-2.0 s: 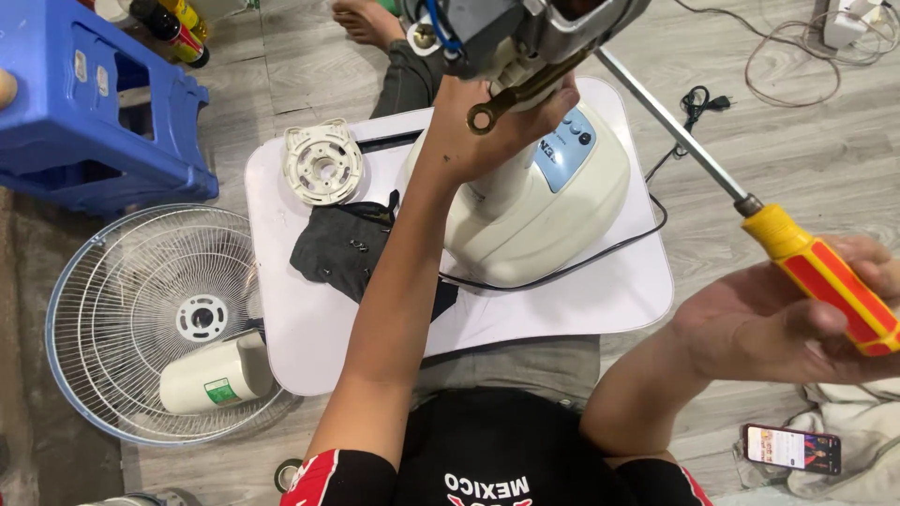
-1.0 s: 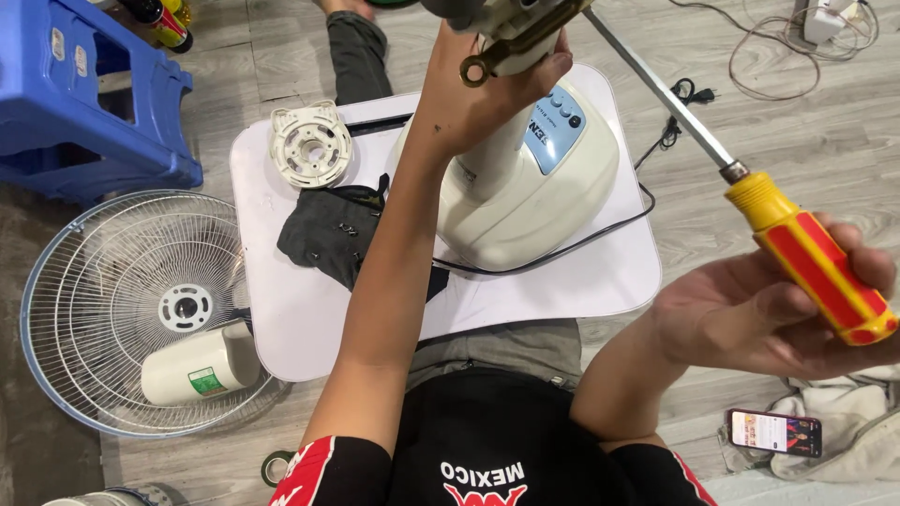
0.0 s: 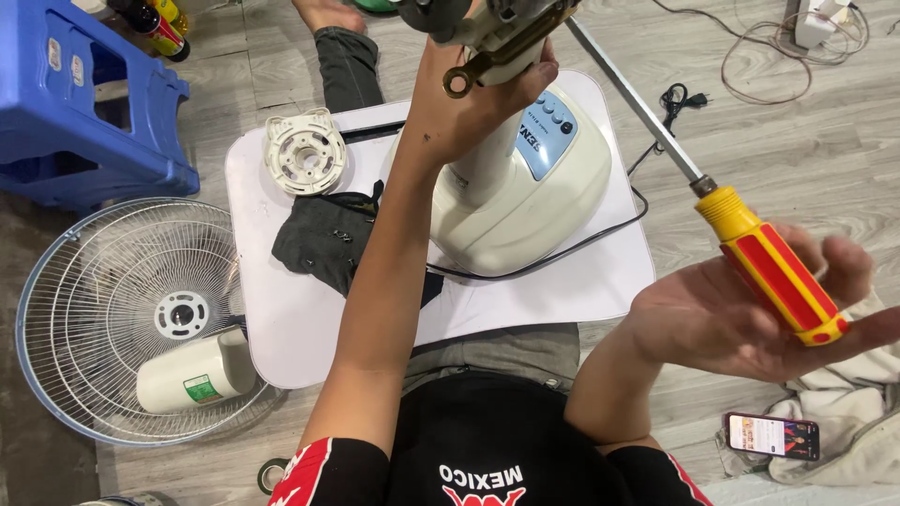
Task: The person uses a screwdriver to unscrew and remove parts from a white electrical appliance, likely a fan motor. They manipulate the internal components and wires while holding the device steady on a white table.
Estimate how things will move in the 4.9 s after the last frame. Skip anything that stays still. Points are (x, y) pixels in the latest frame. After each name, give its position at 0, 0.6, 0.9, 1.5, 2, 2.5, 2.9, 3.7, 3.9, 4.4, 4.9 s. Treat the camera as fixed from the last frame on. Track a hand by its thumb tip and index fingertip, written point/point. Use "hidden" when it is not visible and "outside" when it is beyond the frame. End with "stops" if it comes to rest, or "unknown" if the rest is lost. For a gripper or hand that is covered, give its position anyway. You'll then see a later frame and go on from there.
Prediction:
right hand: (765, 327)/outside (757, 344)/outside (764, 302)/(899, 346) (775, 309)/(886, 338) (782, 312)/(896, 318) (764, 309)/(897, 330) (762, 320)/(892, 338) (765, 302)/(885, 326) (759, 308)/(895, 316) (780, 338)/(893, 323) (769, 299)/(899, 314)

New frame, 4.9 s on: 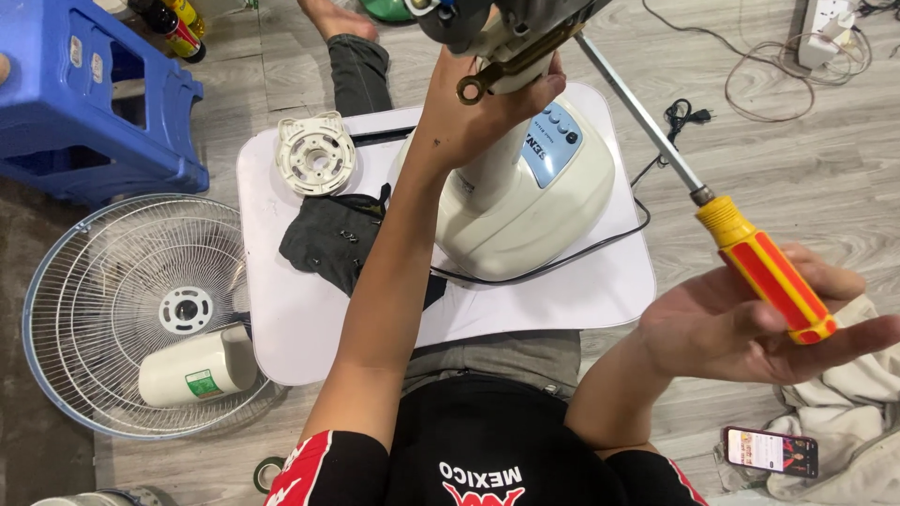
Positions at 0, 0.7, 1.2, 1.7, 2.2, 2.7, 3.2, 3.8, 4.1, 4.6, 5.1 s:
red and yellow screwdriver: (719, 216) (723, 219) (719, 220) (720, 220) (722, 223) (720, 222) (725, 218) (725, 204) (745, 200) (736, 201) (710, 208)
left hand: (561, 84)/(553, 62) (567, 86)/(559, 63) (561, 86)/(553, 55) (562, 86)/(555, 62) (566, 87)/(560, 65) (564, 85)/(558, 63) (568, 91)/(566, 71) (570, 80)/(565, 55) (574, 79)/(568, 55) (574, 81)/(570, 67) (570, 80)/(569, 63)
right hand: (769, 308)/(896, 324) (767, 311)/(899, 335) (759, 335)/(898, 342) (769, 313)/(893, 337) (767, 332)/(890, 345) (773, 311)/outside (780, 270)/(804, 215) (724, 252)/(776, 201) (809, 244)/(750, 180) (750, 251)/(786, 140) (709, 234)/(721, 169)

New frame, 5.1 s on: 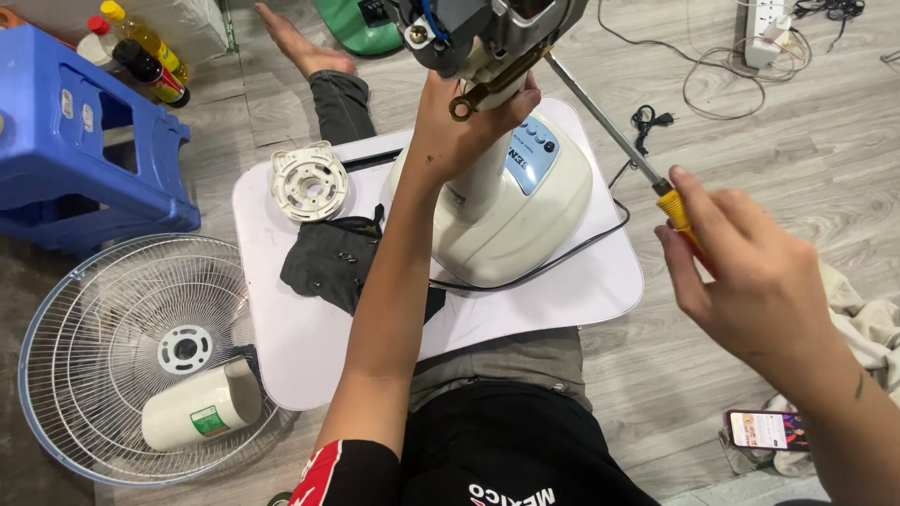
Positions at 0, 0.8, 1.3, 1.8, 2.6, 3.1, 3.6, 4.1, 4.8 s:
red and yellow screwdriver: (669, 201) (712, 187) (718, 185) (708, 190) (706, 196) (715, 195) (715, 201) (698, 220) (702, 225)
left hand: (536, 100)/(534, 85) (538, 103)/(531, 88) (533, 107)/(530, 94) (530, 109)/(528, 94) (534, 107)/(533, 96) (530, 107)/(524, 97) (531, 109)/(529, 89) (521, 126)/(488, 83) (652, 152)/(673, 135)
right hand: (672, 225)/(674, 166) (752, 212)/(763, 144) (783, 247)/(889, 211) (792, 257)/(866, 239) (782, 267)/(880, 258) (770, 265)/(829, 259) (776, 267)/(856, 278) (734, 281)/(860, 290) (658, 251)/(783, 207)

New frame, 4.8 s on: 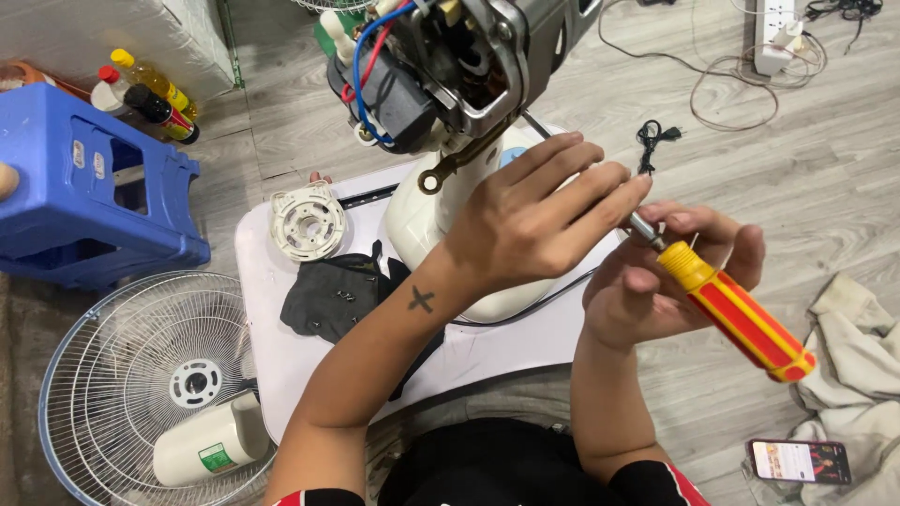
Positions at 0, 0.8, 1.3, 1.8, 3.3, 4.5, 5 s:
red and yellow screwdriver: (675, 259) (660, 267) (658, 272) (583, 326) (734, 238) (680, 228) (642, 232)
left hand: (620, 187)/(638, 171) (603, 206)/(628, 183) (605, 209)/(625, 193) (540, 275)/(544, 270) (474, 198)/(382, 136) (502, 152)/(497, 123) (499, 148)/(492, 119)
right hand: (636, 281)/(760, 237) (668, 294)/(811, 341) (641, 268)/(679, 243) (638, 272)/(626, 302) (730, 269)/(782, 246) (757, 276)/(770, 252) (678, 274)/(636, 235)

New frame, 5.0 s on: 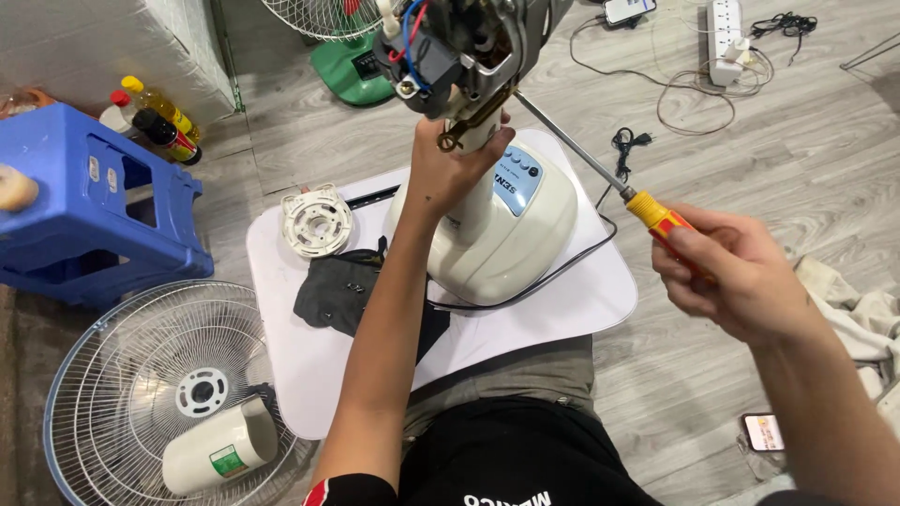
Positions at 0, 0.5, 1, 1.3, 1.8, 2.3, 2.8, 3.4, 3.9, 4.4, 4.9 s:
red and yellow screwdriver: (638, 204) (651, 194) (651, 196) (643, 199) (646, 204) (636, 173) (653, 198) (657, 199) (652, 203) (639, 213) (627, 189)
right hand: (673, 236)/(633, 208) (665, 234)/(647, 172) (651, 220)/(646, 145) (652, 221)/(619, 173) (661, 226)/(607, 173) (664, 213)/(628, 151) (660, 213)/(617, 173) (666, 212)/(625, 173) (652, 228)/(616, 174) (662, 244)/(610, 171) (647, 224)/(615, 172)

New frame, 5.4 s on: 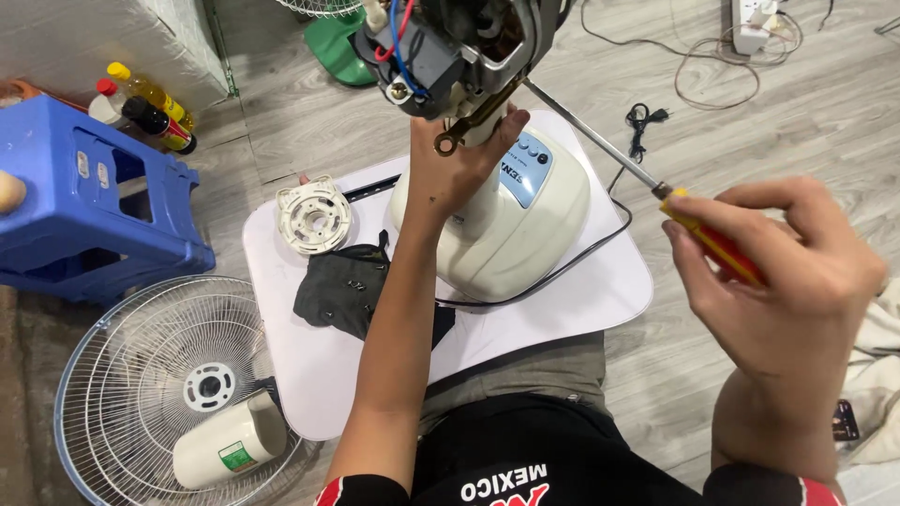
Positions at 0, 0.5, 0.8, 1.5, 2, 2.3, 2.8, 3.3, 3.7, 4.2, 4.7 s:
red and yellow screwdriver: (669, 198) (674, 204) (679, 172) (698, 189) (696, 190) (694, 192) (680, 202) (681, 190) (668, 202) (677, 191) (681, 189)
right hand: (675, 225)/(685, 195) (711, 241)/(711, 205) (721, 207)/(814, 192) (743, 232)/(805, 245) (744, 233)/(803, 247) (740, 236)/(801, 249) (744, 271)/(858, 267) (749, 246)/(875, 234) (736, 247)/(866, 260) (759, 251)/(865, 221) (773, 280)/(870, 229)

